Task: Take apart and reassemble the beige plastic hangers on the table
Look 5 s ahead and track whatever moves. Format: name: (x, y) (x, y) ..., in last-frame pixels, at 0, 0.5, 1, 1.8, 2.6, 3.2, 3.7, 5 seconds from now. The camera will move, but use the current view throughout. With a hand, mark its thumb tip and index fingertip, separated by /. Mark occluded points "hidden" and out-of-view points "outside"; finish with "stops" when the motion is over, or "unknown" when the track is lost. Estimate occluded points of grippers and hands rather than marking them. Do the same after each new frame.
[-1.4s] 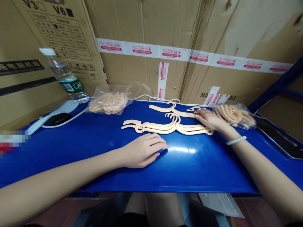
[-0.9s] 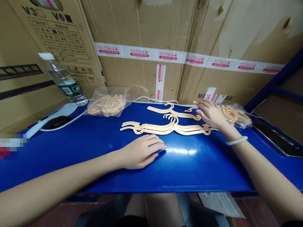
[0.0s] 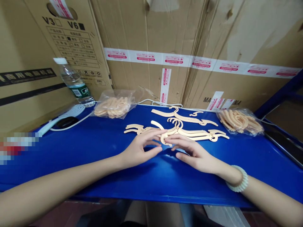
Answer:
beige folding plastic hanger: (175, 115) (175, 115) (177, 114) (183, 119) (184, 121) (183, 121) (180, 123) (177, 129)
beige hanger end piece: (161, 131) (151, 125) (148, 118) (135, 116) (138, 118) (138, 118) (136, 118) (132, 138)
left hand: (161, 147)/(167, 131) (157, 137)/(156, 125) (151, 125)/(147, 123) (147, 120)/(143, 120) (150, 121)/(148, 125) (149, 122)/(145, 126) (149, 124)/(142, 126) (162, 167)/(169, 163)
right hand: (176, 153)/(164, 142) (198, 123)/(194, 120) (197, 121)/(199, 122) (201, 126)/(201, 124) (202, 126)/(202, 124) (200, 128)/(200, 125) (199, 128)/(199, 127) (199, 141)/(200, 138)

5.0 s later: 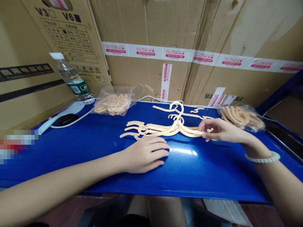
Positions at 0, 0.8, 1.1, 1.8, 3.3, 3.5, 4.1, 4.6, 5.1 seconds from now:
beige folding plastic hanger: (178, 125) (180, 132) (179, 130) stops
beige hanger end piece: (133, 135) (135, 131) (137, 126) (138, 124) (137, 127) stops
left hand: (163, 163)/(170, 158) (163, 160)/(170, 153) (162, 155)/(168, 148) (162, 154)/(167, 145) (162, 156)/(168, 150) stops
right hand: (201, 137)/(201, 134) (206, 140)/(208, 140) (203, 137)/(207, 137) (203, 133)/(208, 133) (203, 143)/(211, 143) (203, 143)/(211, 143) (204, 143)/(212, 143) (205, 123)/(204, 122) (199, 111)/(192, 110)

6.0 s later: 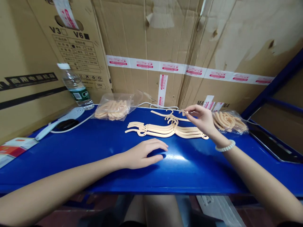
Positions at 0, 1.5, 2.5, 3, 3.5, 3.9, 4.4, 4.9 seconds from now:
beige folding plastic hanger: (171, 115) (175, 109) (180, 122) (180, 123) (177, 125) (177, 125) (177, 116) (182, 109)
beige hanger end piece: (184, 112) (135, 119) (138, 121) (138, 121) (136, 120) (135, 120) (131, 121) (137, 117)
left hand: (162, 156)/(169, 152) (151, 123)/(147, 124) (150, 126)/(146, 128) (149, 127)/(146, 127) (150, 129)/(145, 129) (150, 128)/(143, 129) (148, 124)/(141, 126) (160, 161)/(165, 163)
right hand: (185, 114)/(185, 112) (192, 123)/(194, 123) (193, 127)/(193, 126) (193, 127)/(193, 127) (193, 129)/(193, 128) (193, 129)/(193, 129) (193, 129)/(192, 128) (198, 128)/(197, 125)

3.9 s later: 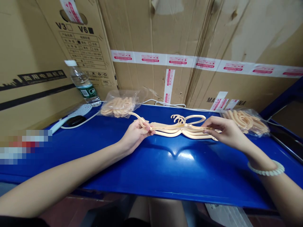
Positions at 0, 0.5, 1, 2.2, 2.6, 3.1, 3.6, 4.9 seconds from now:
beige folding plastic hanger: (182, 132) (182, 132) (182, 132) (178, 126) (178, 121) (180, 119) stops
beige folding plastic hanger: (185, 125) (185, 114) (190, 107) (178, 129) (177, 123) stops
beige folding plastic hanger: (181, 129) (181, 129) (181, 129) (178, 123) (178, 118) stops
beige folding plastic hanger: (181, 125) (181, 125) (181, 125) (178, 121) (178, 116) (180, 115) stops
beige hanger end piece: (141, 129) (141, 129) (141, 129) (144, 121) (146, 116) stops
left hand: (154, 127)/(147, 128) (153, 122)/(145, 124) (165, 164)/(171, 166) (164, 154)/(169, 143) (160, 144)/(165, 134) (160, 142)/(163, 133) (161, 146)/(164, 139) (161, 146)/(165, 138)
right hand: (203, 130)/(203, 130) (202, 129)/(201, 128) (209, 129)/(207, 126) (200, 133)/(199, 133) (197, 126)/(195, 127) (198, 133)/(192, 125) (200, 139)/(197, 134) (206, 136)/(204, 134)

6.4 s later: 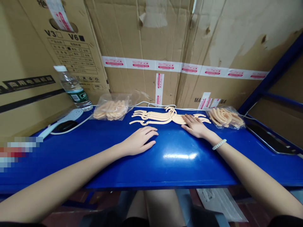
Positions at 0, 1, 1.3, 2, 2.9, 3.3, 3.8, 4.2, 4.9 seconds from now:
beige folding plastic hanger: (172, 120) (172, 120) (172, 120) (177, 107) (167, 115) (166, 115) (168, 126) (163, 152) (166, 146)
beige hanger end piece: (140, 122) (140, 122) (140, 120) (143, 116) (145, 124) (145, 123) (142, 124) (152, 127) (159, 123)
left hand: (155, 142)/(158, 137) (154, 143)/(160, 140) (154, 140)/(158, 137) (146, 124)/(143, 119) (150, 127)/(151, 124) (149, 125)/(150, 123) (149, 125)/(149, 121) (155, 130)/(151, 120) (157, 137)/(159, 130)
right hand: (181, 125)/(181, 116) (193, 125)/(190, 125) (194, 125)/(195, 126) (197, 121)/(197, 120) (190, 121)/(188, 122) (191, 121)/(186, 118) (188, 121)/(186, 116) (175, 132)/(174, 129) (173, 140)/(164, 130)

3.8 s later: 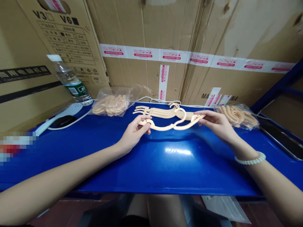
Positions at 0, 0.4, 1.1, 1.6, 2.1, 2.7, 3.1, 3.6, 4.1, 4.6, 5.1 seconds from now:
beige folding plastic hanger: (173, 126) (168, 156) (170, 149) (171, 150) (168, 149) (167, 147) (167, 144) stops
beige hanger end piece: (144, 122) (155, 127) (163, 123) (167, 123) (164, 129) (164, 128) stops
left hand: (152, 124)/(152, 119) (158, 130)/(154, 118) (161, 138)/(163, 130) (156, 139)/(166, 126) (156, 141)/(164, 132) (158, 142)/(162, 138) (157, 142)/(164, 134) (157, 143)/(163, 135) (156, 140)/(160, 133) stops
right hand: (196, 121)/(193, 115) (182, 134)/(180, 130) (178, 142)/(168, 130) (178, 145)/(170, 134) (181, 139)/(174, 132) (183, 142)/(171, 140) (184, 141)/(170, 136) (183, 143)/(169, 135) (191, 135)/(184, 131) (191, 138)/(184, 134) (192, 137)/(185, 134)

